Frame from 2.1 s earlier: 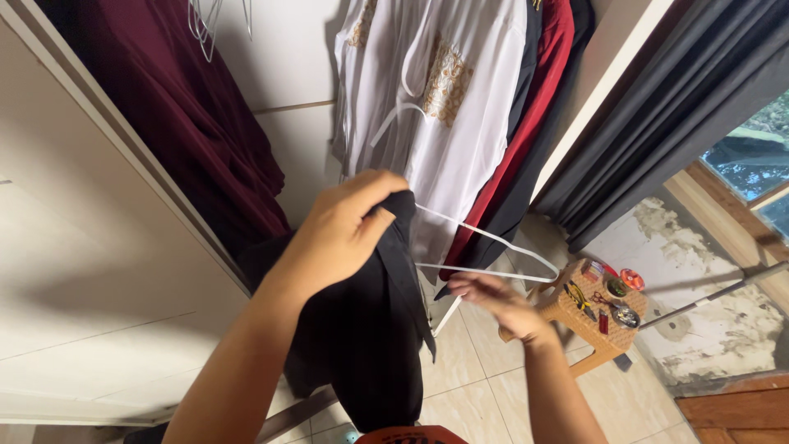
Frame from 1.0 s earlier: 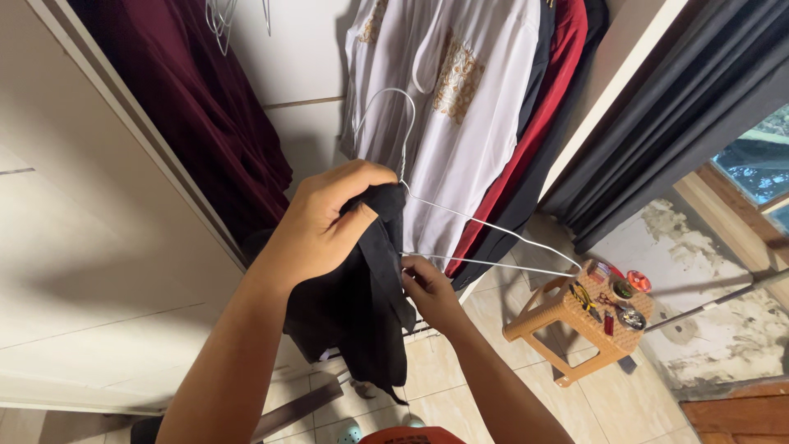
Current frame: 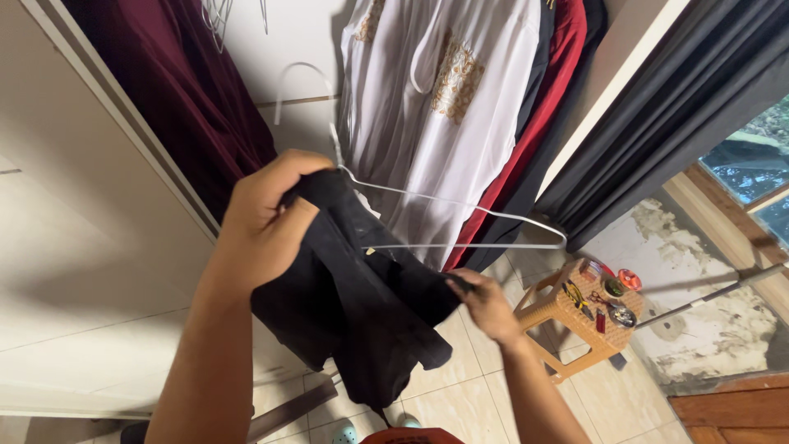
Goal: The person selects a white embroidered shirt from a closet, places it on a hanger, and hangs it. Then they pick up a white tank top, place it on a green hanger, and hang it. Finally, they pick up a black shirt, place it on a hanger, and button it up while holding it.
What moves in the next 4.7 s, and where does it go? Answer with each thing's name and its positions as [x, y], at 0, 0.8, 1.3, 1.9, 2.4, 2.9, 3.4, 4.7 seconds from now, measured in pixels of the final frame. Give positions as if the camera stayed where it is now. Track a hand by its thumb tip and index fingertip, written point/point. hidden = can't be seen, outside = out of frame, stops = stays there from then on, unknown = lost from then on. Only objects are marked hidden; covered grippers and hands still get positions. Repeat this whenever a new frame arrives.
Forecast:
black button-up shirt: [360, 296] [412, 307] [423, 312] [424, 331] [413, 348] [431, 327] [425, 314] [419, 323]
white wire hanger: [353, 180] [367, 220] [393, 213] [427, 236] [443, 244] [444, 244] [418, 225] [421, 234]
left hand: [324, 189]/[334, 178] [356, 238]/[360, 217] [401, 247]/[393, 225] [432, 278]/[420, 255] [444, 282]/[425, 265] [425, 285]/[426, 280] [418, 266]/[414, 260] [428, 259]/[425, 252]
right hand: [453, 285]/[446, 274] [559, 208]/[544, 213] [498, 246]/[471, 257] [451, 268]/[450, 236] [448, 270]/[439, 258] [451, 269]/[445, 260] [467, 274]/[474, 254] [435, 289]/[434, 278]

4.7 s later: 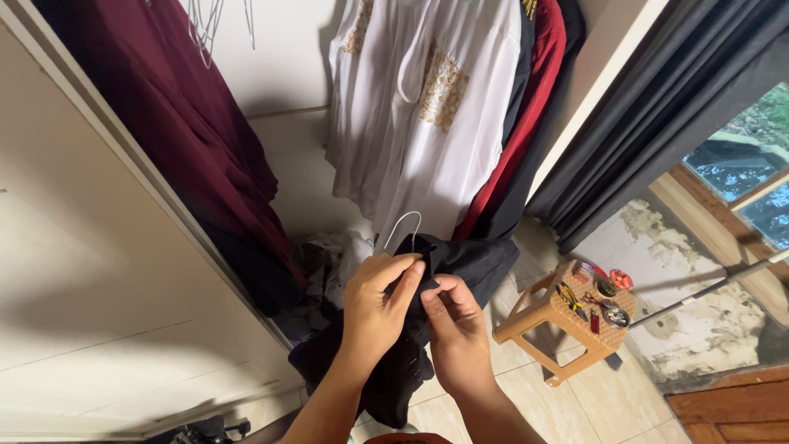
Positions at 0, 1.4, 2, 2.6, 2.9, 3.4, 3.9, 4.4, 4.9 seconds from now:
black button-up shirt: [413, 331] [417, 323] [420, 320] [423, 318] [424, 318] [421, 322] [423, 326] [425, 325] [426, 332]
left hand: [421, 266]/[418, 258] [418, 271]/[404, 269] [425, 279]/[417, 274] [424, 277]/[416, 275] [425, 279]/[417, 276] [423, 278]/[424, 274] [420, 283]/[434, 252] [424, 282]/[424, 271] [430, 284]/[432, 263]
right hand: [428, 295]/[427, 284] [430, 299]/[431, 285] [440, 287]/[439, 275] [440, 287]/[434, 275] [441, 287]/[435, 275] [430, 289]/[437, 272] [431, 287]/[434, 274] [439, 281]/[448, 270] [441, 283]/[453, 276]

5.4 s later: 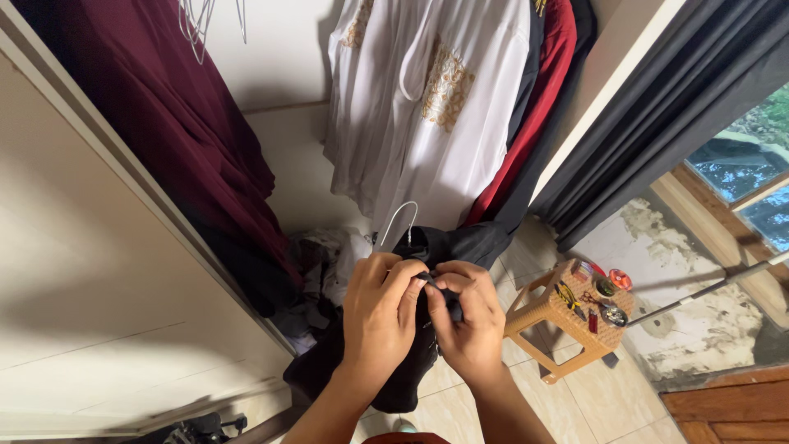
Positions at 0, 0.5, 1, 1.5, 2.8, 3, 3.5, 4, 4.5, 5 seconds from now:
black button-up shirt: [422, 331] [408, 303] [422, 323] [433, 310] [420, 316] [424, 312] [425, 312] [428, 313] [423, 312] [417, 313]
white wire hanger: [409, 236] [392, 213] [400, 231] [412, 233] [399, 225] [404, 231] [402, 230] [407, 232] [403, 230] [393, 223]
left hand: [421, 277]/[421, 268] [402, 253]/[406, 241] [420, 283]/[416, 266] [433, 284]/[428, 270] [417, 271]/[412, 264] [419, 277]/[415, 268] [423, 274]/[417, 266] [425, 275]/[421, 268] [413, 273]/[419, 262] [408, 282]/[424, 253]
right hand: [429, 287]/[440, 281] [414, 313]/[409, 304] [457, 270]/[451, 257] [461, 277]/[454, 258] [427, 291]/[430, 284] [437, 285]/[442, 275] [437, 287]/[442, 284] [438, 285]/[442, 280] [423, 283]/[433, 268] [422, 287]/[426, 271]

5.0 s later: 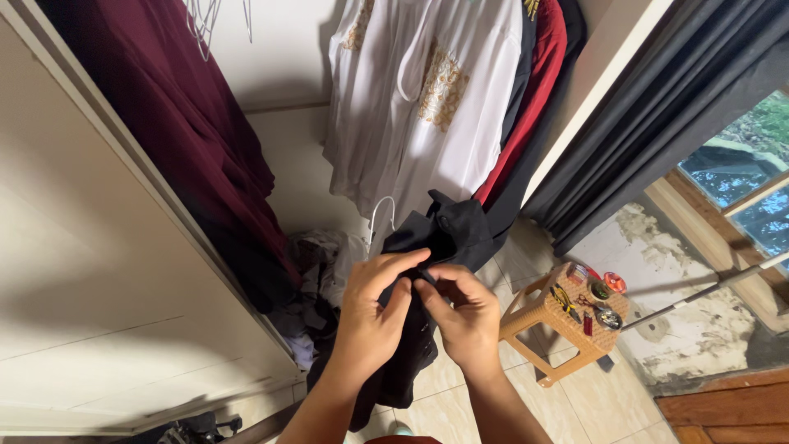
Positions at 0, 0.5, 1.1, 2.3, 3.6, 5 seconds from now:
black button-up shirt: [417, 314] [420, 315] [423, 320] [434, 323] [425, 312] [420, 317]
white wire hanger: [393, 226] [374, 221] [379, 223] [402, 232] [388, 232] [388, 234]
left hand: [407, 284]/[424, 255] [416, 288]/[415, 268] [422, 290]/[421, 261] [437, 303]/[430, 282] [419, 284]/[412, 278] [415, 285]/[410, 279]
right hand: [422, 289]/[425, 273] [428, 285]/[423, 274] [435, 281]/[443, 274] [471, 263]/[465, 261] [446, 290]/[446, 281] [434, 291]/[427, 287]

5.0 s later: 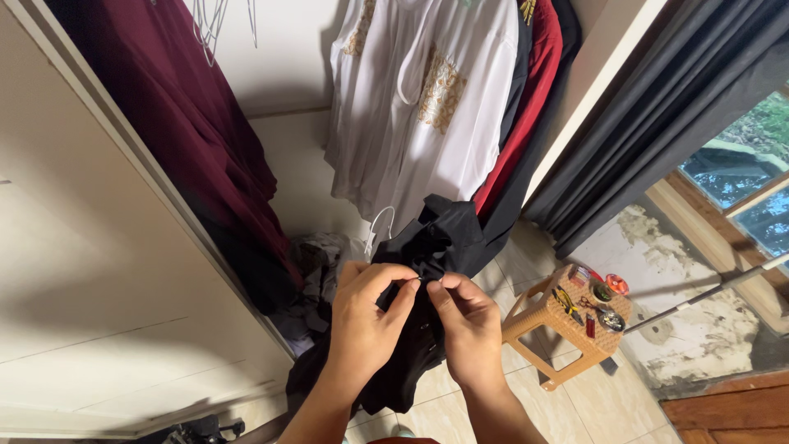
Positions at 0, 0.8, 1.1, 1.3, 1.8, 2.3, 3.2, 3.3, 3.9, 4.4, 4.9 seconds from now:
white wire hanger: [390, 233] [383, 233] [384, 232] [386, 233] [388, 231] [382, 228] [401, 242] [401, 240] [388, 229] [366, 216] [400, 235]
left hand: [416, 283]/[412, 277] [409, 280]/[408, 273] [412, 279]/[409, 272] [411, 278]/[409, 269] [409, 284]/[419, 250] [413, 280]/[415, 264] [423, 287]/[429, 266] [424, 287]/[428, 269] [414, 272]/[408, 261] [397, 265]/[391, 239] [433, 289]/[427, 267]
right hand: [435, 289]/[429, 286] [419, 292]/[424, 280] [417, 288]/[428, 279] [416, 287]/[423, 274] [422, 282]/[426, 268] [425, 283]/[441, 271] [432, 284]/[440, 285] [431, 284]/[440, 287] [421, 297]/[435, 290] [449, 290]/[442, 277] [451, 265]/[451, 258]

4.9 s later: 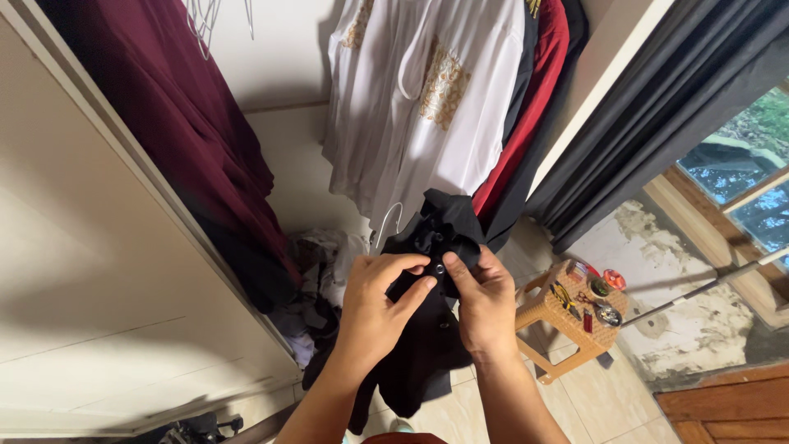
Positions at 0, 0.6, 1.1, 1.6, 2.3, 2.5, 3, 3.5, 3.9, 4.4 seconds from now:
black button-up shirt: [432, 308] [422, 303] [417, 305] [424, 299] [418, 299] [417, 299] [418, 301] [417, 301] stops
left hand: [432, 282]/[425, 261] [419, 269]/[418, 255] [412, 270]/[410, 260] [411, 268]/[408, 258] [411, 271]/[410, 263] [412, 272]/[410, 261] [413, 270]/[409, 261] [414, 271]/[412, 260] [407, 265]/[410, 255] [408, 269]/[412, 257]
right hand: [450, 258]/[449, 251] [447, 274]/[436, 255] [434, 286]/[435, 272] [451, 271]/[457, 266] [432, 270]/[438, 269] [429, 275]/[432, 272] [427, 276]/[429, 275] [426, 276]/[427, 275] [415, 280]/[423, 265] [420, 273]/[429, 260]

